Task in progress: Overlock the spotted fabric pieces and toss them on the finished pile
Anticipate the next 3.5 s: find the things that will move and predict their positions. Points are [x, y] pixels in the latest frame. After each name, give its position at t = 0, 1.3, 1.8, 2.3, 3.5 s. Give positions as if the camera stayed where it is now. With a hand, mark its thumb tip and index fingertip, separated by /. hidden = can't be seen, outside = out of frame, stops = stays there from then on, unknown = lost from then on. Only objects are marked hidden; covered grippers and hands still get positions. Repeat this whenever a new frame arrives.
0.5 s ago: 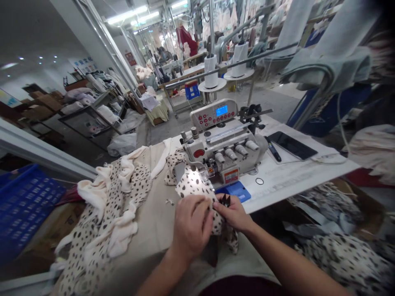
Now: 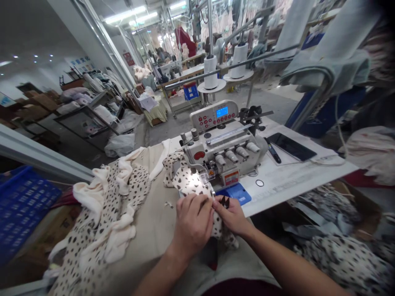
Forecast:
cream spotted fabric piece: [193, 185] [193, 182] [193, 179] [188, 174] [169, 174]
left hand: [210, 210]/[213, 200] [212, 210]/[214, 200] [212, 209]/[214, 199] [205, 204]/[210, 194] [181, 198]/[180, 197]
right hand: [213, 202]/[210, 207] [214, 201]/[211, 207] [214, 200]/[213, 208] [215, 195]/[217, 208] [200, 207]/[190, 195]

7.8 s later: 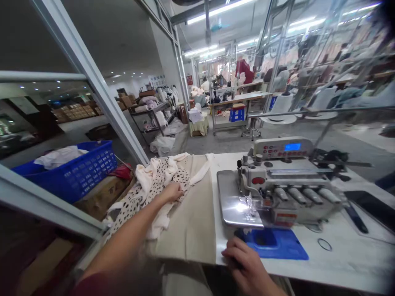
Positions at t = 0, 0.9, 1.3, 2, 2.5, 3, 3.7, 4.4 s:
curved spotted fabric strip: [178, 183] [193, 218] [193, 224] [191, 223] [195, 223] [198, 225] [199, 225] [193, 222]
left hand: [185, 185]/[182, 184] [168, 219]/[177, 210] [138, 207]/[135, 205] [159, 188]/[157, 168] [145, 220]/[146, 208] [178, 222]/[178, 220] [169, 207]/[168, 205] [181, 220]/[179, 219]
right hand: [234, 263]/[223, 258] [221, 252]/[209, 237] [212, 249]/[214, 234] [212, 249]/[212, 234] [214, 250]/[210, 237] [186, 258]/[181, 251] [184, 251]/[179, 249] [197, 226]/[199, 232]

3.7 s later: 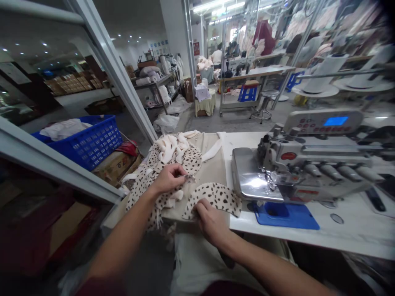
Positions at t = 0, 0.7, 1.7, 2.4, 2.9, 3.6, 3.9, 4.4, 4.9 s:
black thread snips: hidden [226, 198] hidden hidden hidden [277, 228] [294, 203] [285, 194] [275, 193]
curved spotted fabric strip: [214, 196] [212, 192] [218, 165] [218, 152] [217, 146] [237, 187] [247, 196] [250, 203] [251, 200]
left hand: [186, 177]/[185, 176] [202, 189]/[198, 188] [228, 148]/[226, 145] [228, 133]/[226, 131] [226, 117]/[223, 117] [259, 177]/[249, 171] [271, 191]/[263, 186] [266, 200]/[266, 200] [258, 200]/[251, 193]
right hand: [199, 216]/[195, 214] [215, 195]/[215, 201] [240, 223]/[230, 218] [241, 220]/[235, 218] unknown

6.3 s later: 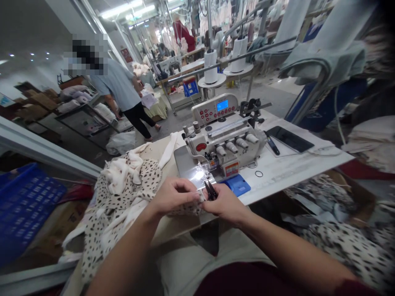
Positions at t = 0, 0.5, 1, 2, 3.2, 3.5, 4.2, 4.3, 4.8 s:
black thread snips: [210, 191] [213, 192] [215, 195] [225, 183] [216, 180] [215, 180] [221, 182] [224, 185] [223, 188]
curved spotted fabric strip: [190, 208] [192, 205] [195, 204] [173, 195] [171, 194] [171, 194] [172, 193] [171, 193] [168, 190]
left hand: [200, 198]/[194, 197] [200, 191]/[193, 186] [202, 190]/[198, 189] [208, 192]/[213, 185] [208, 191]/[211, 184] [208, 189]/[210, 180] [206, 191]/[210, 179] [206, 192]/[210, 180] [202, 181]/[203, 178]
right hand: [201, 206]/[208, 202] [199, 202]/[203, 200] [204, 196]/[208, 207] [227, 179]/[232, 196] [221, 180]/[226, 187] [219, 176]/[225, 184] [227, 181]/[231, 191] [229, 183]/[230, 192] [231, 191]/[224, 191]

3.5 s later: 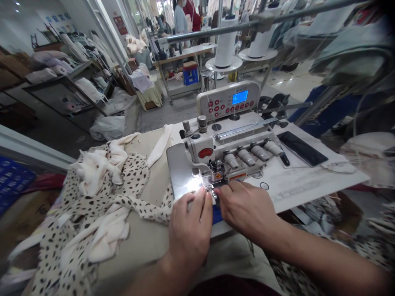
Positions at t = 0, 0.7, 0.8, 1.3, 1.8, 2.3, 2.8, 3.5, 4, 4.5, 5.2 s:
black thread snips: [215, 194] [223, 196] [225, 199] [225, 204] [230, 221] [215, 220] [245, 212] hidden hidden hidden hidden
curved spotted fabric strip: [157, 211] [158, 210] [158, 209] [153, 206] [143, 217] [142, 225] [163, 224] [172, 232] [164, 237] [172, 231] [162, 241]
long spotted fabric strip: hidden hidden hidden hidden hidden hidden hidden hidden hidden [102, 185] outside
left hand: [207, 206]/[210, 195] [204, 208]/[211, 194] [204, 209]/[211, 195] [199, 195]/[201, 192] [186, 193]/[192, 190] [192, 208]/[196, 207] [205, 216]/[213, 216] [128, 263]/[136, 252] [123, 246]/[128, 244] [107, 181]/[103, 179] outside
right hand: [221, 190]/[228, 200] [231, 197]/[234, 209] [233, 200]/[232, 209] [236, 210]/[226, 209] [223, 226]/[219, 214] [199, 222]/[201, 218] [227, 215]/[229, 214] [205, 238]/[198, 231] [191, 245]/[190, 228] [208, 234]/[196, 230] [204, 240]/[194, 235]

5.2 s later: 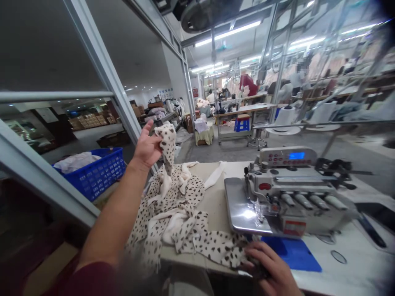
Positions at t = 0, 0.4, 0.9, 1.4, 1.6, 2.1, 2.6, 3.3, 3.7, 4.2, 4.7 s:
black thread snips: hidden [272, 221] [381, 223] [351, 240] [340, 246] [317, 258] [263, 249] [253, 249] [271, 265] [268, 261] [271, 240]
curved spotted fabric strip: [217, 245] [230, 247] [230, 247] [230, 247] [230, 247] [219, 241] [222, 240] [215, 236] [231, 255] [235, 237] [236, 244]
long spotted fabric strip: [167, 150] [239, 204] [286, 225] [303, 262] [329, 260] [306, 269] [308, 260] [300, 261] [284, 253] [278, 246] [299, 254]
left hand: [163, 140]/[155, 124] [239, 204]/[222, 166] [252, 247]/[231, 204] [268, 278]/[270, 252] outside/[292, 269] [256, 262]/[252, 250] [241, 246]/[237, 240] [238, 254]/[243, 253] [221, 234]/[219, 238] [205, 220]/[199, 222] [247, 235]/[243, 219]
right hand: [256, 266]/[247, 255] [255, 227]/[248, 203] [363, 224]/[346, 221] [329, 272]/[317, 254] [292, 273]/[281, 247] [300, 259]/[292, 257] [249, 247]/[253, 258] [240, 241]/[244, 251] [260, 255]/[257, 243] [255, 258]/[251, 248] [254, 235]/[255, 239]

